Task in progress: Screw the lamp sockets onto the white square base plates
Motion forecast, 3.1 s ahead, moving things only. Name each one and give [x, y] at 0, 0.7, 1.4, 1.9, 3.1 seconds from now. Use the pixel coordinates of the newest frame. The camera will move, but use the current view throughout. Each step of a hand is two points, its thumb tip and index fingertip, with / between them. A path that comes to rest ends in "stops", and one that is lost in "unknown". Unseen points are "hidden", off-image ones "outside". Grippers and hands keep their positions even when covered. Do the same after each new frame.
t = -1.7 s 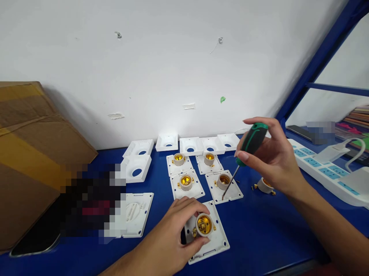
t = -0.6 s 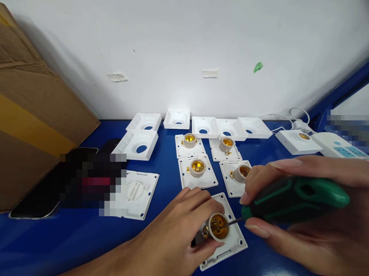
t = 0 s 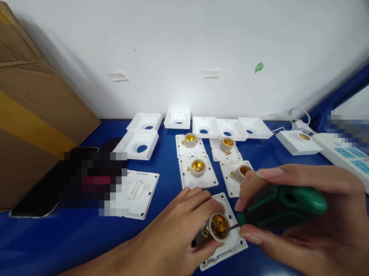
green and black screwdriver: [274, 210] [277, 222] [267, 208] [273, 217] [288, 230]
left hand: [222, 242]/[226, 222] [224, 244]/[228, 221] [226, 242]/[226, 225] [223, 242]/[225, 222] [222, 242]/[221, 240]
right hand: [242, 231]/[264, 177] [239, 246]/[254, 187] [244, 237]/[260, 169] [251, 237]/[250, 181] [274, 252]/[272, 195]

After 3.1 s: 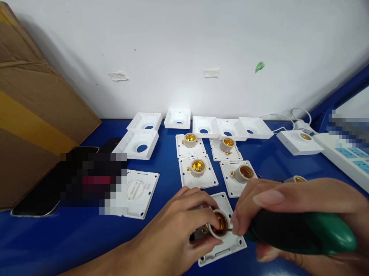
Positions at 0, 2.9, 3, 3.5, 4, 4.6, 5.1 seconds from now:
green and black screwdriver: [288, 232] [296, 232] [292, 234] [254, 243] [282, 262] [281, 275] hidden
white square base plate with brass lamp socket: [219, 228] [219, 227] [219, 227] [218, 230] [218, 229] [219, 231] [221, 239]
left hand: [221, 242]/[221, 241] [221, 238]/[226, 232] [220, 239]/[224, 231] [220, 240]/[221, 230] [220, 239]/[224, 228] [222, 241]/[225, 232] [215, 256]/[246, 240]
right hand: [274, 254]/[273, 197] [277, 256]/[260, 233] [271, 251]/[251, 225] [245, 269]/[201, 230] [256, 269]/[227, 240] outside/[227, 248] unknown

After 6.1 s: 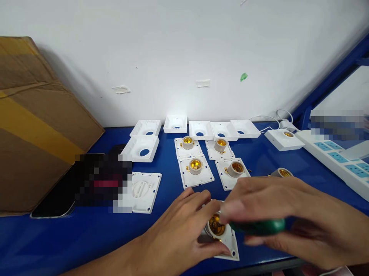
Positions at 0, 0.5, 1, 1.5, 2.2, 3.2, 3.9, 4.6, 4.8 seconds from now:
green and black screwdriver: [254, 225] [253, 216] [256, 215] [254, 226] [260, 246] [249, 215] [255, 225] [264, 240] [260, 240]
left hand: [232, 250]/[227, 214] [231, 257]/[227, 210] [232, 258]/[228, 210] [233, 259]/[227, 213] unknown
right hand: [247, 243]/[216, 213] [251, 248]/[223, 204] [246, 263]/[238, 211] [262, 242]/[233, 214] [255, 249]/[228, 256] [249, 243]/[225, 200] [243, 248]/[226, 211] [246, 249]/[232, 248] [246, 248]/[227, 240]

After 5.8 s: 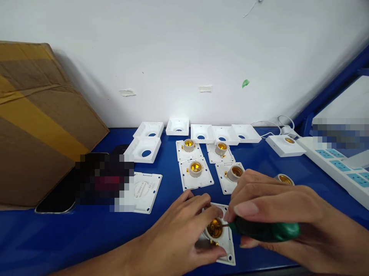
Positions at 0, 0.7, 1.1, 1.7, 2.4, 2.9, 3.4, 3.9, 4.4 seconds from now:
green and black screwdriver: [258, 229] [251, 205] [245, 207] [246, 212] [228, 214] [230, 227] [226, 195] [228, 212] [235, 218]
left hand: [224, 252]/[224, 224] [208, 243]/[226, 220] [207, 242]/[227, 220] [213, 239]/[224, 222] [213, 238]/[219, 228] [215, 237]/[221, 229] [214, 239]/[220, 228] [217, 237]/[221, 228] [213, 237]/[218, 229]
right hand: [248, 242]/[236, 208] [248, 222]/[241, 188] [244, 222]/[235, 190] [248, 222]/[225, 197] [222, 229]/[203, 190] [235, 220]/[215, 215] [225, 217]/[220, 178] [230, 219]/[210, 229] [235, 221]/[222, 207]

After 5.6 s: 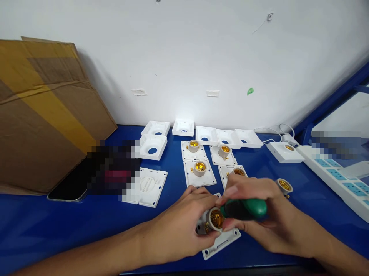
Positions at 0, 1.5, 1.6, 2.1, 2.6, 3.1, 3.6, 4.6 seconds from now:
green and black screwdriver: [239, 210] [245, 202] [243, 200] [244, 201] [243, 207] [237, 204] [229, 190] [260, 186]
left hand: [218, 233]/[220, 225] [223, 240]/[210, 218] [224, 240]/[210, 218] [222, 239]/[208, 217] [224, 237]/[215, 216] [224, 239]/[213, 217] [223, 238]/[218, 216] [217, 235]/[215, 216]
right hand: [228, 220]/[225, 192] [232, 217]/[238, 180] [231, 216]/[236, 180] [232, 218]/[237, 182] [229, 229]/[230, 186] [238, 219]/[233, 190] [232, 213]/[232, 174] [241, 203]/[278, 165]

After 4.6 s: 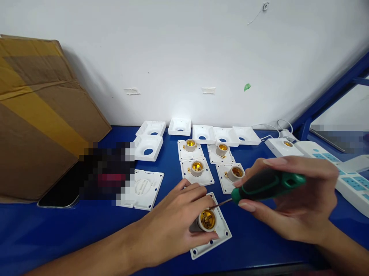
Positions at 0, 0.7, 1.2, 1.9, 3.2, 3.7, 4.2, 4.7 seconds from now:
green and black screwdriver: [258, 188] [255, 182] [255, 176] [265, 175] [266, 167] [269, 169] [265, 169] [260, 171]
white square base plate with brass lamp socket: [208, 225] [206, 208] [201, 196] [190, 191] [166, 151] [173, 155] [171, 159] [171, 159]
left hand: [215, 238]/[213, 218] [213, 219]/[212, 204] [208, 206]/[210, 189] [199, 190]/[205, 178] [175, 152]/[177, 146] [179, 155]/[182, 149] [162, 143]/[165, 139] [162, 152]/[165, 143]
right hand: [239, 205]/[277, 167] [239, 192]/[253, 158] [237, 183]/[251, 152] [242, 180]/[261, 153] [245, 174]/[264, 159] [244, 175]/[266, 159] [243, 173]/[262, 161] [241, 175]/[256, 162]

